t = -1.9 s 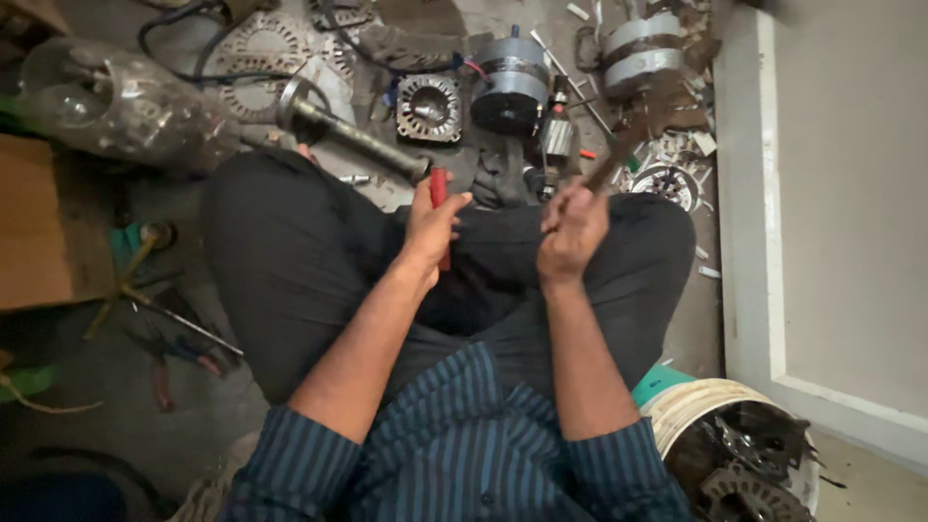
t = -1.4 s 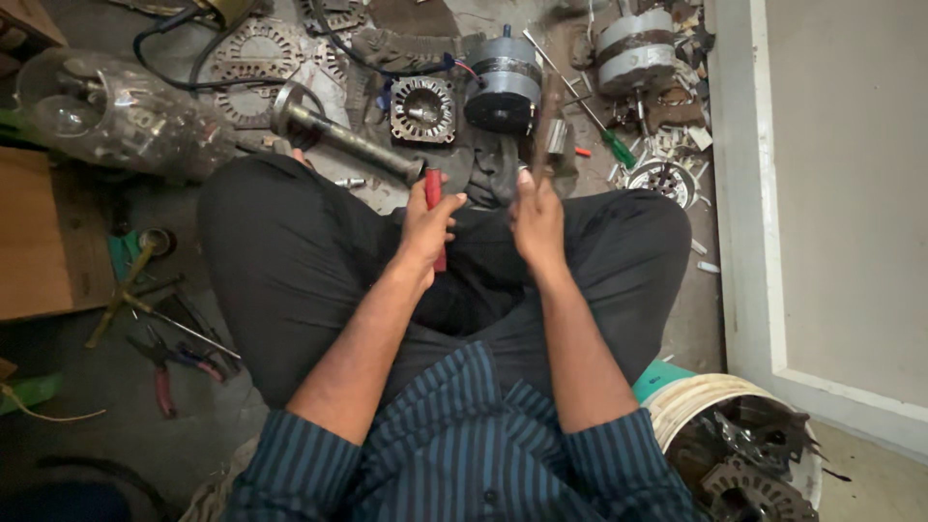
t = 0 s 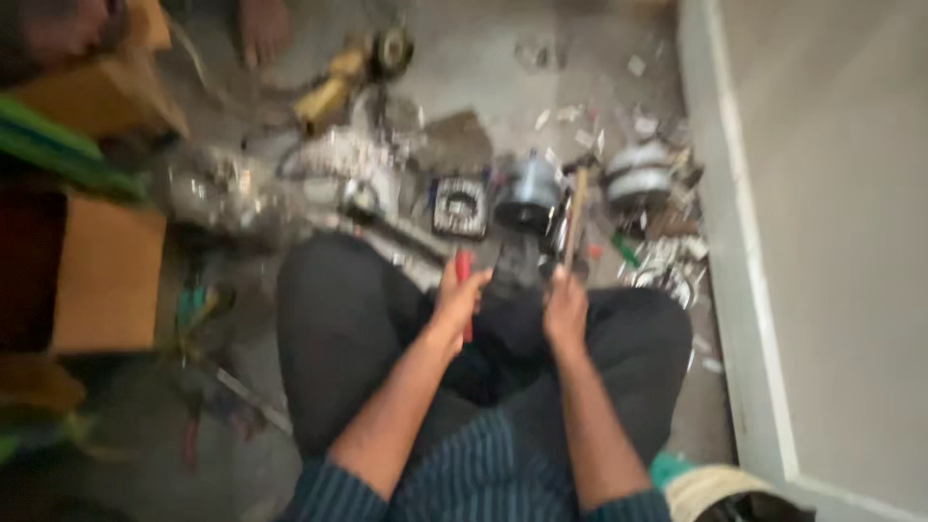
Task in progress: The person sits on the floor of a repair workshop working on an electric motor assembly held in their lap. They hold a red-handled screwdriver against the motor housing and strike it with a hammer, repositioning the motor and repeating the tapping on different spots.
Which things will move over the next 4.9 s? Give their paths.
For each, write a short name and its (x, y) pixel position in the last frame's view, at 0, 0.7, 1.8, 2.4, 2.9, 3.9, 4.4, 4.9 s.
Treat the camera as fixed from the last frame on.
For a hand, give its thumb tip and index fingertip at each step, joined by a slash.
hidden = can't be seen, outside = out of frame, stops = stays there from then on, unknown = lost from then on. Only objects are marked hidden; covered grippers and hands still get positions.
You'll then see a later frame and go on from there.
wooden-handled hammer: (576, 220) (571, 227) (554, 224) (544, 224) (538, 224) (623, 322) (593, 330) (572, 251)
red-handled tool: (464, 287) (457, 289) (474, 258) (533, 245) (479, 223) (355, 174) (370, 173) (373, 173)
left hand: (489, 274)/(476, 260) (481, 272)/(466, 255) (513, 283)/(500, 263) (563, 253)/(547, 232) (560, 259)/(540, 253) (377, 148)/(380, 148) (397, 164)/(398, 164) (401, 171)/(401, 172)
right hand: (560, 265)/(549, 277) (554, 268)/(551, 284) (548, 277)/(546, 289) (536, 286)/(541, 287) (530, 290)/(536, 292) (572, 231)/(573, 239) (534, 263)/(542, 271) (540, 252)/(550, 258)

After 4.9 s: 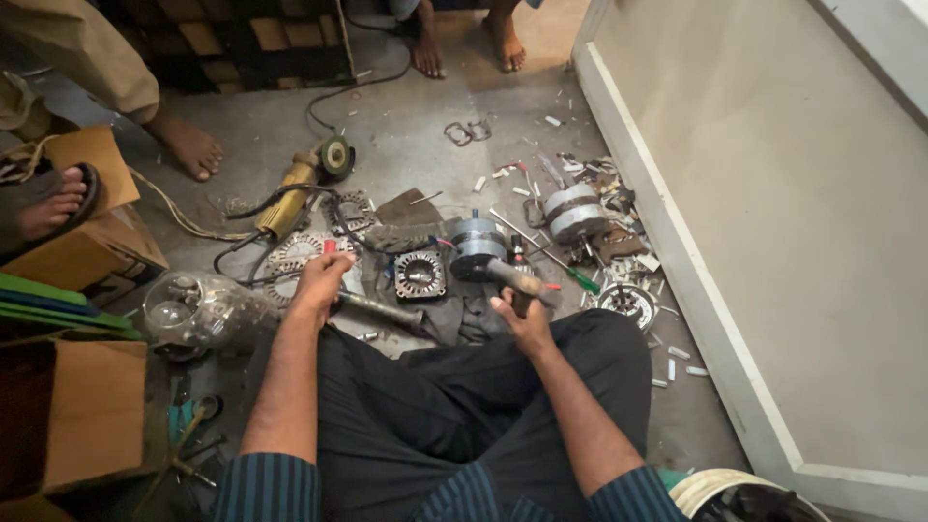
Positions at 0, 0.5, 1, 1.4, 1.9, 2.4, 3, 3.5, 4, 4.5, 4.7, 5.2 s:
wooden-handled hammer: (522, 293) (538, 243) (502, 246) (556, 251) (593, 278) (565, 253) (639, 253) (541, 377) (530, 257) (595, 379) (544, 380) (512, 261)
red-handled tool: (329, 264) (326, 259) (325, 254) (267, 279) (290, 278) (293, 283) (298, 282) (293, 279) (295, 278) (296, 275) (299, 276) (301, 263)
left hand: (353, 256)/(355, 257) (357, 251)/(328, 225) (349, 253)/(326, 232) (225, 246)/(259, 251) (261, 233)/(283, 251) (277, 240)/(275, 248) (285, 238)/(288, 247) (287, 241)/(287, 246) (291, 241)/(291, 246) (296, 242)/(295, 245) (299, 238)/(297, 244) (308, 234)/(306, 240)
right hand: (493, 301)/(504, 304) (514, 279)/(518, 298) (509, 285)/(522, 298) (514, 290)/(516, 315) (546, 270)/(539, 281) (524, 291)/(525, 300) (536, 278)/(538, 290) (520, 283)/(531, 288) (508, 291)/(507, 304) (543, 274)/(548, 287) (514, 287)/(532, 291) (500, 303)/(502, 315)

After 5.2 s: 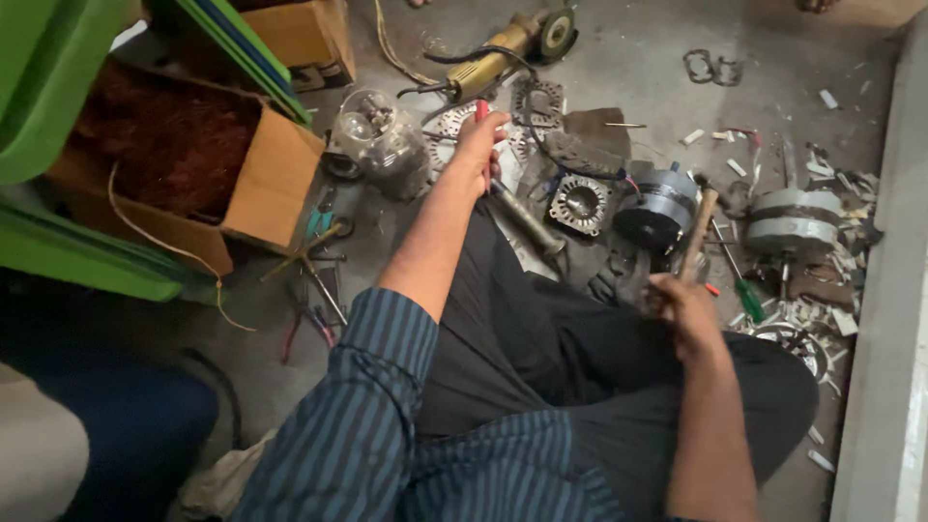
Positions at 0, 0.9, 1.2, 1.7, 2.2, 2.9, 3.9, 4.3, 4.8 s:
wooden-handled hammer: (696, 242) (704, 268) (750, 253) (728, 231) (691, 235) (718, 224) (779, 347) (785, 307) (765, 267)
left hand: (508, 112)/(498, 117) (505, 119)/(498, 119) (506, 121)/(498, 120) (506, 122)/(497, 120) (506, 125)/(498, 120) (504, 128)/(499, 123) stops
right hand: (654, 278)/(648, 290) (679, 270)/(670, 286) (711, 271)/(687, 277) (686, 266)/(681, 270) (682, 260)/(686, 264) (683, 273)/(681, 271) (714, 298)/(731, 304) (708, 294)/(726, 294) (699, 295)/(707, 287)

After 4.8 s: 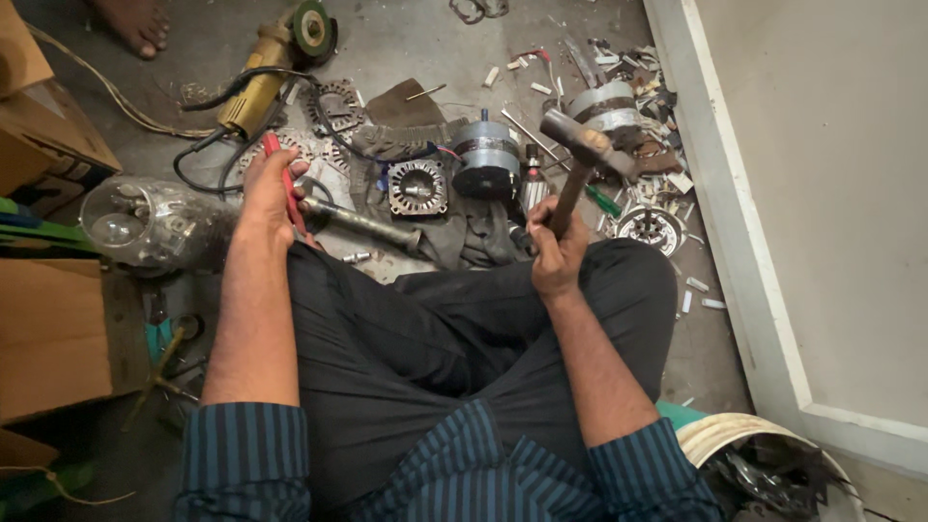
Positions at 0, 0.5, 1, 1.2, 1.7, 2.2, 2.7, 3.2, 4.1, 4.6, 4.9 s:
wooden-handled hammer: (576, 177) (554, 199) (528, 201) (519, 189) (544, 201) (585, 142) (637, 136) (521, 195) (576, 204) (501, 185) (629, 275)
red-handled tool: (286, 183) (285, 183) (282, 179) (279, 176) (279, 175) (282, 174) (284, 174) (286, 173) (291, 169) (293, 165) (297, 159)
left hand: (293, 151)/(288, 150) (292, 152)/(287, 151) (302, 158)/(287, 146) (299, 161)/(280, 143) (303, 165)/(279, 140) (305, 154)/(294, 147) (304, 158)/(294, 147) (306, 158)/(297, 150) (314, 164)/(302, 151) (316, 163)/(302, 147) (321, 159)/(308, 147)
right hand: (538, 226)/(540, 217) (533, 225)/(529, 220) (520, 226)/(519, 222) (515, 225)/(514, 216) (539, 209)/(530, 196) (546, 188)/(544, 213) (572, 196)/(568, 210) (504, 215)/(504, 229) (507, 221)/(506, 220) (493, 230)/(495, 250) (538, 236)/(538, 236)

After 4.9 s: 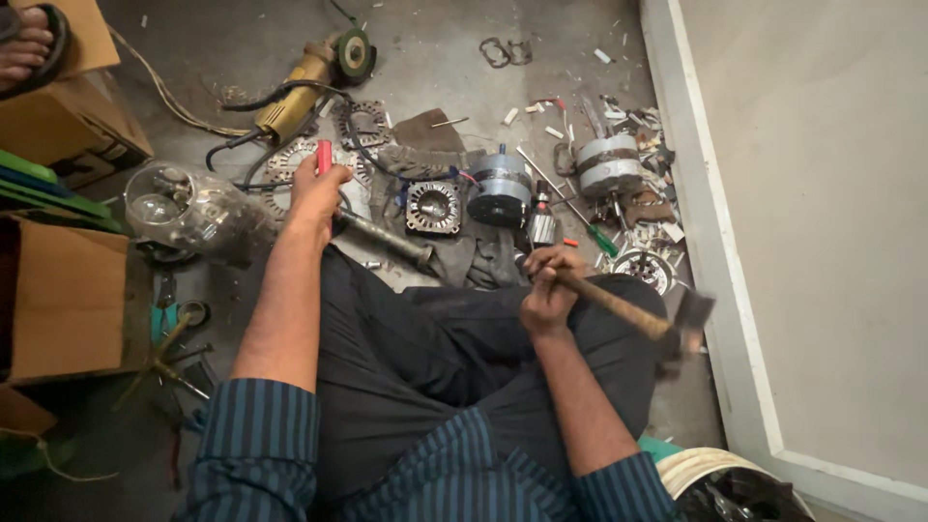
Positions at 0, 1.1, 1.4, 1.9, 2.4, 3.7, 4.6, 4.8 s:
wooden-handled hammer: (624, 307) (618, 313) (506, 218) (601, 234) (522, 228) (530, 229) (665, 366) (608, 367)
red-handled tool: (325, 168) (331, 168) (325, 167) (329, 159) (326, 167) (325, 167) (480, 167) (483, 185)
left hand: (348, 171)/(336, 159) (353, 170)/(337, 153) (346, 174)/(335, 163) (352, 163)/(331, 143) (349, 174)/(327, 156) (348, 173)/(331, 155) (521, 193)/(521, 188) (495, 209)/(500, 190)
right hand: (546, 264)/(544, 264) (550, 265)/(548, 264) (504, 265)/(500, 282) (547, 254)/(539, 257) (509, 267)/(507, 281) (519, 265)/(515, 284) (595, 274)/(580, 299) (582, 263)/(575, 292)

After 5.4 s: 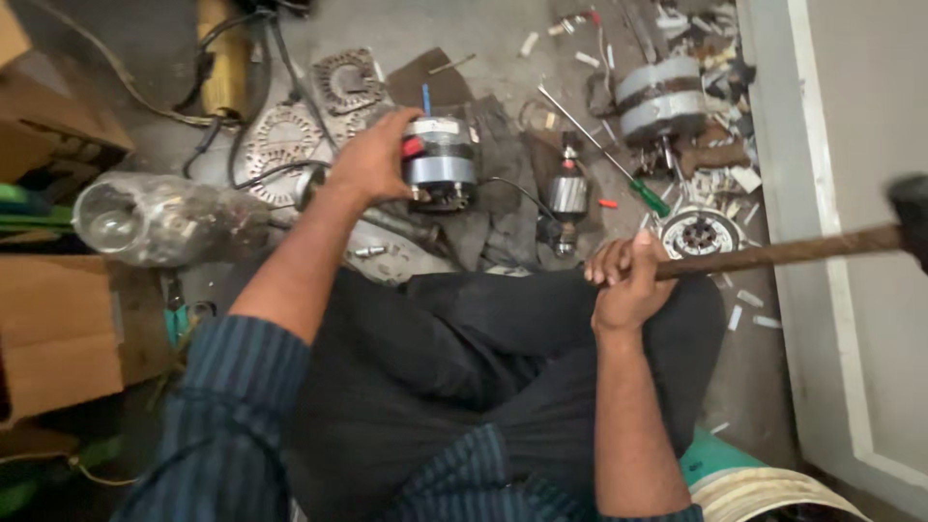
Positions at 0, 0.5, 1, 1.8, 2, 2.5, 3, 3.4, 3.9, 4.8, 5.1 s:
wooden-handled hammer: (790, 252) (634, 173) (591, 178) (518, 212) (524, 224) (512, 224) (532, 207) (522, 209) (516, 218) stops
red-handled tool: (412, 148) (427, 127) (416, 129) (410, 133) (400, 135) (411, 131) (416, 122) (413, 125) (414, 129) (407, 129) (400, 135)
grey motor with black end and blue shaft: (438, 160) (450, 151) (442, 151) (442, 147) (437, 146) (446, 144) (451, 137) (451, 137) (446, 141) stops
left hand: (425, 197)/(422, 113) (433, 186)/(434, 104) (426, 191)/(427, 104) (432, 193)/(410, 99) (431, 193)/(399, 102) (441, 188)/(412, 97) (446, 177)/(413, 87) (445, 181)/(413, 87) (441, 185)/(412, 96) (440, 165)/(401, 102) (432, 179)/(397, 115)
right hand: (647, 236)/(629, 264) (591, 225)/(586, 236) (562, 239)/(565, 244) (533, 273)/(543, 267) (534, 273)/(545, 264) (532, 273)/(548, 259) (543, 257)/(560, 243) (539, 261)/(554, 248) (534, 268)/(551, 252) (531, 268)/(541, 256) (537, 268)/(543, 261)

